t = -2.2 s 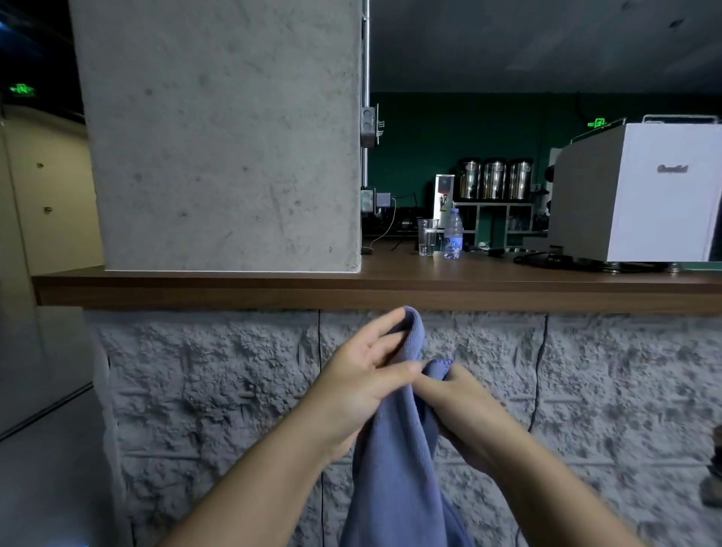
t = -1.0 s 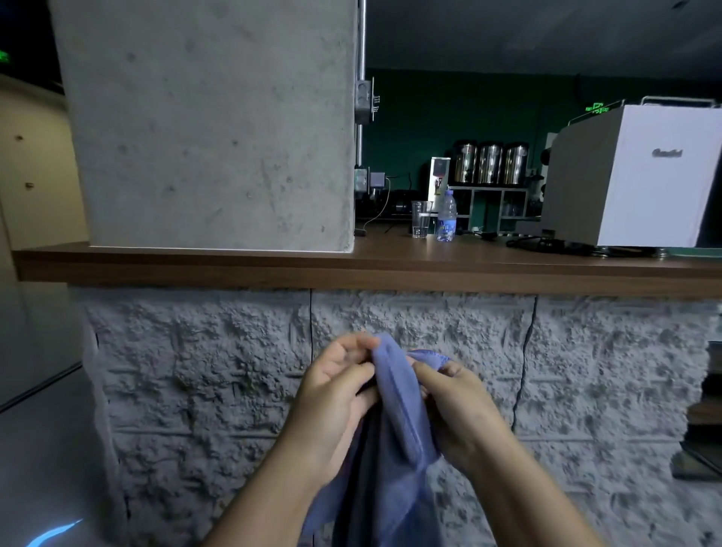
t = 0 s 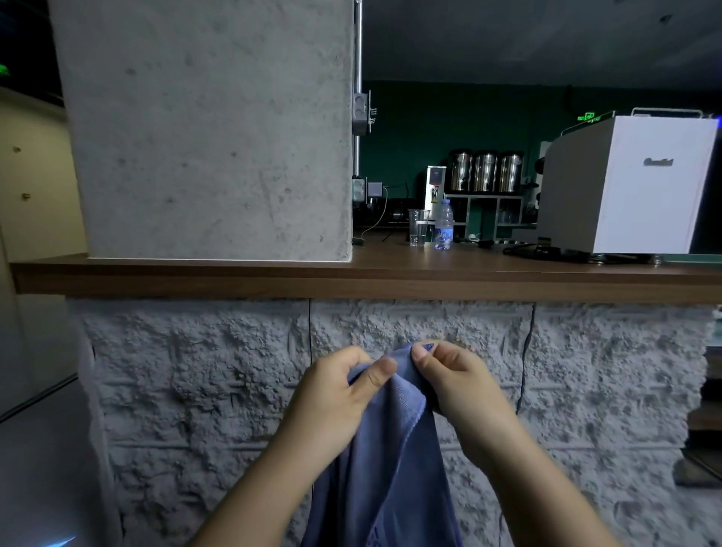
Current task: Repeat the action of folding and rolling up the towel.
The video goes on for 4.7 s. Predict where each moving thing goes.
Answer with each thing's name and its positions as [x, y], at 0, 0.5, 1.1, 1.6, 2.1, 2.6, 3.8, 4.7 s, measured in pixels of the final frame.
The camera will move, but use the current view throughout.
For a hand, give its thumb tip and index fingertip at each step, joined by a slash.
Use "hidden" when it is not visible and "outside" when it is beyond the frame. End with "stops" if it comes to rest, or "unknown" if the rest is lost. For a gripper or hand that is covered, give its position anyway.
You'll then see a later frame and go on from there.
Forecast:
blue microfiber towel: [384, 462] [387, 454] [388, 444] [391, 428] [399, 414] [406, 426] [389, 457] [354, 481]
left hand: [401, 351]/[368, 383] [383, 365]/[388, 363] [391, 367]/[401, 356] [395, 358]/[402, 349] [393, 346]/[384, 329] [311, 348]/[297, 325] [287, 345]/[293, 343] [367, 367]/[359, 368]
right hand: [410, 346]/[398, 368] [400, 361]/[381, 365] [398, 361]/[378, 369] [389, 358]/[371, 373] [412, 334]/[394, 343] [509, 310]/[496, 320] [479, 342]/[470, 365] [361, 377]/[363, 386]

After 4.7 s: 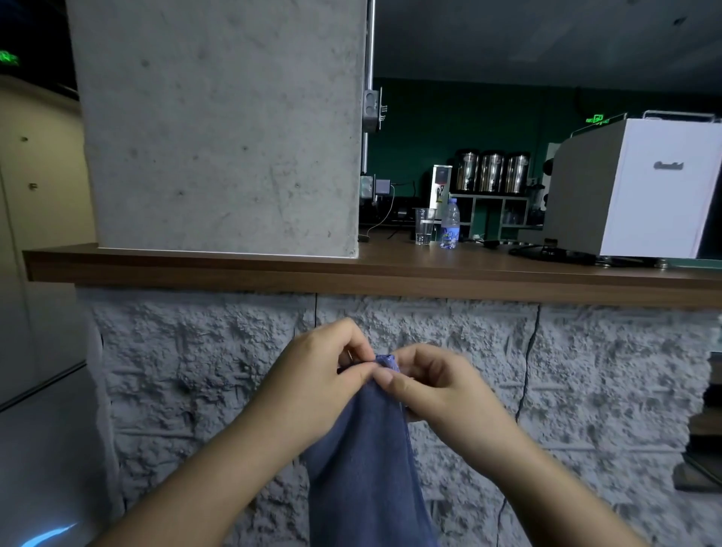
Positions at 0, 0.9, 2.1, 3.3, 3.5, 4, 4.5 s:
blue microfiber towel: [367, 468] outside outside outside outside outside outside
left hand: [379, 359]/[372, 360] [331, 491]/[327, 480] outside outside outside outside outside
right hand: [374, 368]/[375, 378] [434, 469]/[443, 489] outside outside outside outside outside

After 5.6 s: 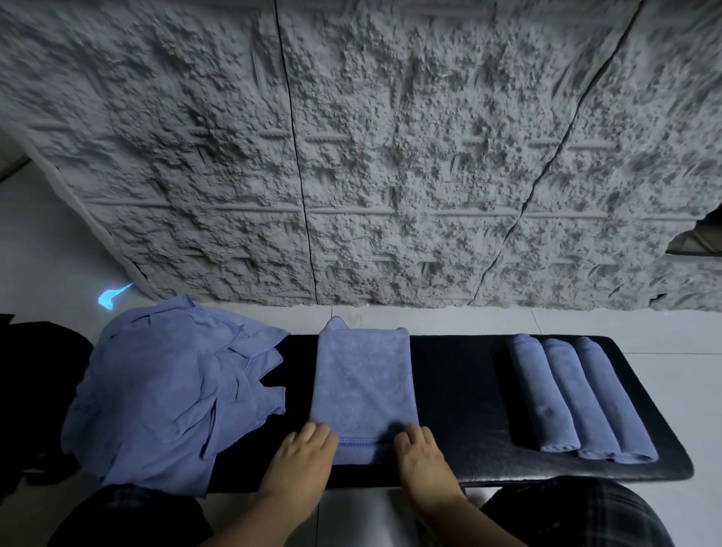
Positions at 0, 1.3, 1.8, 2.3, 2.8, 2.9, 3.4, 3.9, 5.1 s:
blue microfiber towel: [363, 395] [364, 393] [364, 389] [363, 390] [362, 394] [363, 395] [363, 394] [360, 398] [361, 411]
left hand: [318, 482]/[327, 471] [307, 480]/[323, 453] [321, 488]/[343, 440] [304, 490]/[341, 452] [324, 444]/[337, 446] [328, 446]/[340, 451] [330, 501]/[348, 447] [339, 444]/[346, 430] [340, 461]/[342, 450]
right hand: [403, 460]/[396, 461] [408, 481]/[402, 451] [400, 470]/[391, 438] [401, 431]/[396, 427] [403, 447]/[399, 444] [393, 471]/[386, 449] [388, 490]/[382, 442] [391, 461]/[383, 428] [395, 444]/[399, 436]

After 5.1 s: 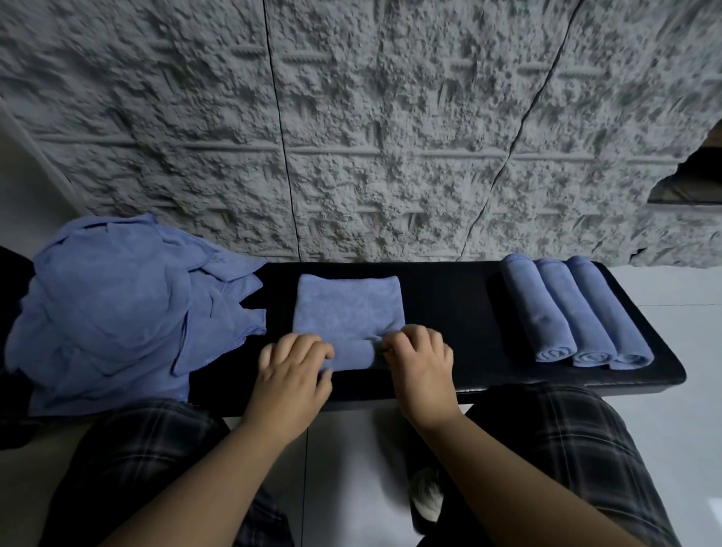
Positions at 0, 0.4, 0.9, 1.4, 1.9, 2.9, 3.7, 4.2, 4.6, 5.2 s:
blue microfiber towel: [349, 323] [349, 318] [350, 350] [352, 351] [352, 345] [354, 368] [350, 350] [342, 351] [343, 354] [419, 318]
left hand: [327, 373]/[329, 360] [308, 376]/[329, 338] [319, 372]/[326, 352] [311, 365]/[317, 353] [329, 399]/[338, 359] [322, 373]/[335, 355] [362, 374]/[355, 310] [352, 362]/[344, 309] [325, 380]/[334, 341] [393, 388]/[413, 351]
right hand: [386, 357]/[390, 348] [383, 366]/[382, 334] [386, 368]/[382, 353] [395, 354]/[393, 353] [398, 358]/[386, 347] [386, 354]/[376, 344] [359, 331]/[366, 303] [354, 329]/[359, 302] [371, 326]/[379, 298] [398, 359]/[407, 331]

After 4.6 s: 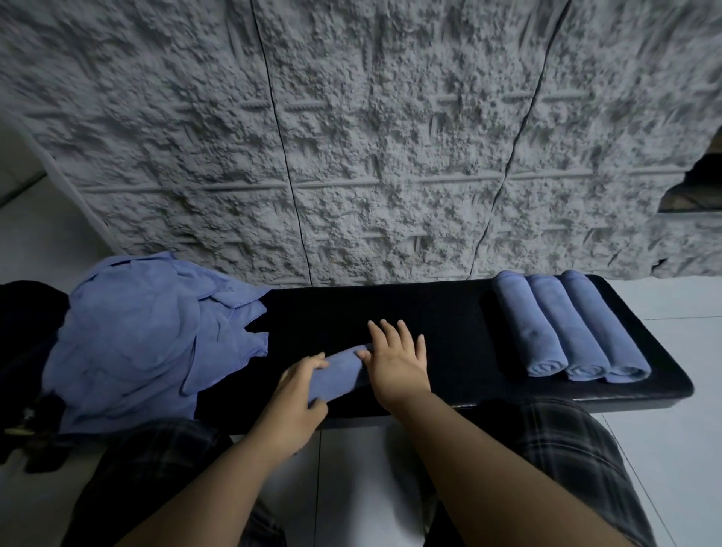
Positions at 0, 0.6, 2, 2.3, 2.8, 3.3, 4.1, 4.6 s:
blue microfiber towel: [341, 373] [411, 336] [486, 312] [492, 321] stops
blue microfiber towel: [140, 332] [140, 332] [140, 332] [140, 332] [140, 332] [161, 336] [286, 441] [232, 379]
left hand: [320, 397]/[329, 360] [385, 404]/[403, 368] [363, 413]/[356, 371] [307, 398]/[307, 368] [210, 379]/[198, 341] [241, 385]/[244, 388] [332, 404]/[281, 385] unknown
right hand: [363, 345]/[372, 318] [387, 376]/[398, 348] [491, 343]/[491, 316] [455, 356]/[461, 315] [399, 392]/[395, 363] [390, 396]/[381, 375] [318, 383]/[338, 391] unknown

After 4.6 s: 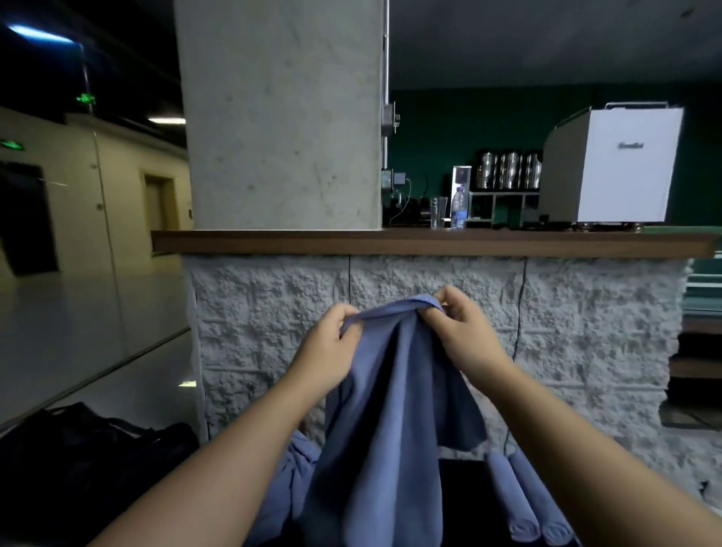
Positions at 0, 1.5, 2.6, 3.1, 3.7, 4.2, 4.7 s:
blue microfiber towel: [389, 423] [414, 310] [385, 327] [374, 333] [374, 353] [378, 372] [371, 380]
left hand: [361, 320]/[363, 330] [420, 242]/[419, 197] [381, 228]/[384, 219] [359, 256]/[358, 212] [358, 249]/[384, 239] [388, 266]/[395, 265] [392, 278]/[375, 278]
right hand: [423, 308]/[435, 318] [436, 192]/[415, 188] [395, 255]/[366, 233] [415, 244]/[400, 254] [373, 283]/[346, 262] [392, 280]/[378, 290] [385, 291]/[396, 322]

